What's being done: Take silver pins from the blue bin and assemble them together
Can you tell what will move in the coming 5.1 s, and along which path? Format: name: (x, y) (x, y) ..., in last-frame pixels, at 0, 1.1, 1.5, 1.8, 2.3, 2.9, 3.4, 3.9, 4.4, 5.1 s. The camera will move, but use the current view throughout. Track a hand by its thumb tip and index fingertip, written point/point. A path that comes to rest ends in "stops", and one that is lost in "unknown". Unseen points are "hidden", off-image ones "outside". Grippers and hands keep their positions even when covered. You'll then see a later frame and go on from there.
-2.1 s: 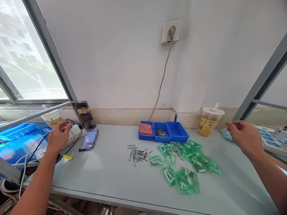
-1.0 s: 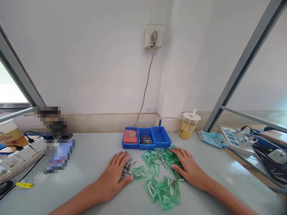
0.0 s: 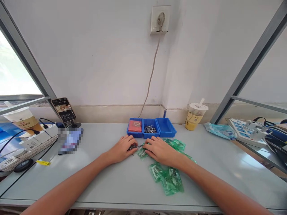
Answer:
silver pin: (141, 146) (147, 134) (146, 136) (147, 133) (149, 134) (152, 133) (145, 139) (139, 147) stops
left hand: (138, 149)/(137, 147) (139, 154)/(140, 148) (138, 153)/(143, 148) (138, 153)/(141, 150) (137, 152)/(138, 148) stops
right hand: (146, 150)/(146, 150) (148, 133)/(147, 136) (146, 137)/(149, 138) (148, 134)/(147, 136) (147, 136)/(150, 138) (152, 129)/(154, 136) (146, 140)/(146, 142) (142, 147)/(140, 150) (141, 149)/(142, 151) (142, 147)/(143, 149)

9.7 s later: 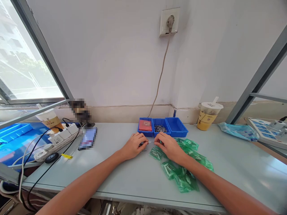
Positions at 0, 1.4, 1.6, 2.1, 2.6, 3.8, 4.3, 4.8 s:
silver pin: (152, 142) (156, 132) (157, 134) (160, 131) (151, 144) (157, 134) (158, 134) (161, 133)
left hand: (148, 143)/(148, 144) (148, 145)/(144, 144) (147, 143)/(143, 143) (148, 144)/(144, 144) (149, 144)/(150, 145) (149, 149)/(145, 145) (149, 148)/(144, 146) (148, 146)/(146, 146)
right hand: (156, 141)/(157, 144) (159, 134)/(160, 137) (159, 131)/(162, 139) (162, 129)/(161, 132) (154, 144)/(153, 147) (160, 131)/(159, 137) (159, 132)/(159, 138) (161, 132)/(162, 136)

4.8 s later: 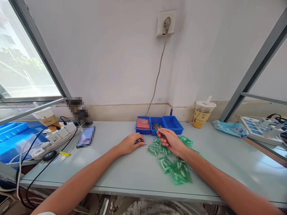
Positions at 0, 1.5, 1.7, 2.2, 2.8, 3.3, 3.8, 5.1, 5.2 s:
silver pin: (157, 130) (147, 143) (147, 141) (149, 138) (153, 136) (153, 135) (152, 133) (153, 133) (153, 131)
right hand: (157, 129)/(159, 134) (150, 144)/(149, 146) (151, 142)/(151, 144) (155, 139)/(154, 140) (157, 136)/(155, 136) (156, 135)/(154, 136) (154, 134)/(155, 136) stops

